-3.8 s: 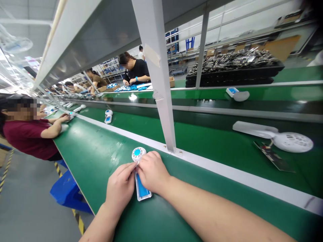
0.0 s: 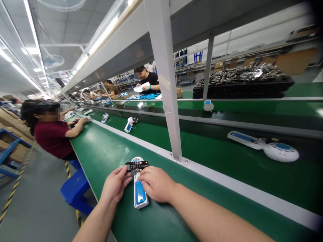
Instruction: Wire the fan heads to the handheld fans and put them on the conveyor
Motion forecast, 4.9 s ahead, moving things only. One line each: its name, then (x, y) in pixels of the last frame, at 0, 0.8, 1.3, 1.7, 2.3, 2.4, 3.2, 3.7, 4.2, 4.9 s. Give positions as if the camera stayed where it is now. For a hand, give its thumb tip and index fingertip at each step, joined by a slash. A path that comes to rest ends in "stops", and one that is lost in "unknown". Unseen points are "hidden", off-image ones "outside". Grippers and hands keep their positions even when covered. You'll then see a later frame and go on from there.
white and blue handheld fan: (140, 183) (134, 179) (136, 180) (137, 182) (140, 181) (141, 180) (144, 179) stops
left hand: (129, 167)/(127, 168) (128, 163)/(129, 167) (131, 185)/(132, 174) (139, 175)/(134, 167) (140, 175)/(137, 167) (141, 176)/(141, 169) (141, 176)/(143, 171) (140, 178)/(144, 172) (141, 179)/(146, 173) (144, 177)/(148, 173)
right hand: (142, 184)/(137, 183) (136, 182)/(135, 181) (138, 181)/(135, 180) (140, 179)/(140, 182) (145, 177)/(144, 179) (146, 177)/(146, 179) (145, 173)/(145, 178) (146, 174)/(147, 180) (146, 176)/(147, 182) (145, 174)/(145, 177)

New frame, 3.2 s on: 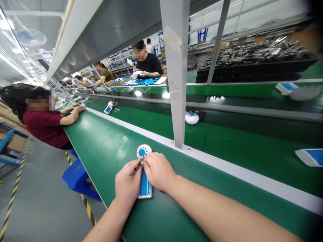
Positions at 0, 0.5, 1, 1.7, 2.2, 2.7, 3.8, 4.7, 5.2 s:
white and blue handheld fan: (144, 172) (145, 172) (145, 171) (147, 171) (133, 114) (115, 107) stops
white and blue handheld fan: (190, 118) (190, 118) (190, 118) (190, 118) (190, 118) hidden (126, 179) (140, 173) (140, 173)
left hand: (141, 165)/(143, 160) (140, 167)/(144, 161) (141, 168)/(145, 162) (143, 167)/(148, 163) (134, 114)/(130, 111) unknown
right hand: (145, 162)/(145, 167) (146, 163)/(147, 170) (146, 165)/(147, 171) (145, 163)/(145, 166) (148, 157)/(143, 154) (151, 157)/(145, 156) (135, 178)/(128, 178) (141, 164)/(141, 167) (141, 163)/(142, 168)

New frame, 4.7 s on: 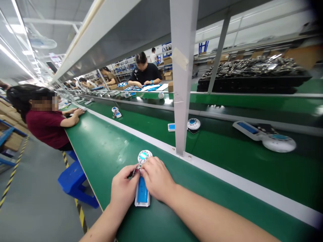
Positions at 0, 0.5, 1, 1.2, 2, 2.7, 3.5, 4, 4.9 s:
white and blue handheld fan: (143, 179) (145, 178) (144, 176) (146, 176) (117, 114) stops
white and blue handheld fan: (186, 126) (186, 126) (186, 126) (186, 126) (157, 118) (142, 173) (140, 174) (145, 174) (147, 176)
left hand: (138, 171)/(140, 165) (139, 172)/(143, 166) (141, 173)/(146, 167) (142, 171)/(147, 166) (154, 122)/(152, 119) (137, 174)/(138, 174) (128, 166)/(132, 164) (142, 167)/(143, 161) (142, 169)/(146, 161)
right hand: (143, 169)/(142, 172) (143, 169)/(143, 174) (145, 169)/(145, 172) (145, 167)/(145, 170) (153, 161)/(147, 156) (145, 168)/(142, 170) (145, 165)/(143, 169) (146, 164)/(145, 169) (146, 164)/(146, 170)

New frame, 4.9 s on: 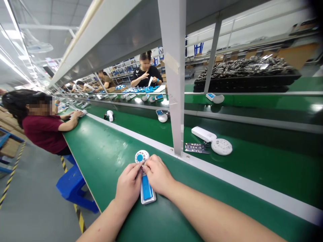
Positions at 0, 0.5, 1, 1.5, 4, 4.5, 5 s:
white and blue handheld fan: (145, 177) (144, 178) (143, 177) (142, 177) (131, 107) stops
white and blue handheld fan: (161, 116) (161, 116) (161, 116) (161, 116) (122, 113) (116, 161) (202, 214)
white and blue handheld fan: (212, 140) (212, 140) (212, 140) (212, 140) (212, 140) (134, 117) outside
left hand: (141, 171)/(145, 163) (140, 172)/(145, 165) (141, 173)/(145, 166) (141, 171)/(145, 165) (122, 116)/(119, 115) (116, 155)/(120, 150) unknown

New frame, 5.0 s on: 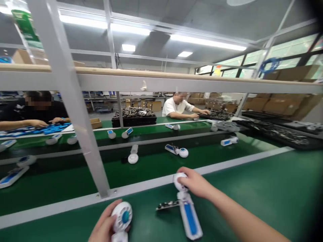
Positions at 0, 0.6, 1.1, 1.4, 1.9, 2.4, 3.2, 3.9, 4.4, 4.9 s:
white and blue handheld fan: (132, 234) (216, 190) stops
white and blue handheld fan: (187, 205) (241, 189) stops
white and blue handheld fan: (133, 154) (133, 154) (139, 150) (179, 191) (191, 199) (188, 200) (191, 200) (193, 200) (191, 198) (170, 154)
white and blue handheld fan: (177, 151) (177, 151) (189, 145) (249, 178) (247, 182) stops
right hand: (180, 179)/(177, 177) (193, 152)/(193, 148) (195, 147)/(193, 139) (252, 165)/(236, 161) (194, 193)/(199, 203) (183, 196)/(180, 197) (185, 197)/(184, 203) (187, 198)/(188, 205) (186, 198)/(189, 203) (189, 185)/(189, 179)

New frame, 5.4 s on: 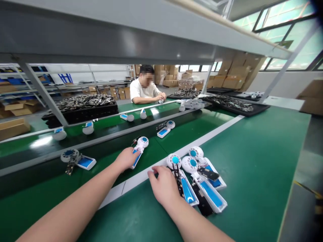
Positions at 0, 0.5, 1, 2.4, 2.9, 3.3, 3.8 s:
white and blue handheld fan: (139, 151) (145, 193) (138, 196) (142, 191) (137, 192) (95, 151) (42, 167)
white and blue handheld fan: (166, 129) (166, 129) (166, 129) (166, 129) (166, 129) (166, 129) (124, 149)
left hand: (139, 151)/(138, 155) (134, 191)/(134, 187) (131, 180)/(135, 177) (135, 191)/(143, 184) (132, 192)/(143, 188) (96, 149)/(94, 142) (119, 157)/(117, 156)
right hand: (153, 170)/(152, 169) (146, 178)/(146, 180) (143, 186)/(141, 189) (144, 187)/(144, 191) (139, 189)/(141, 191) (141, 194)/(138, 190) (142, 186)/(139, 187)

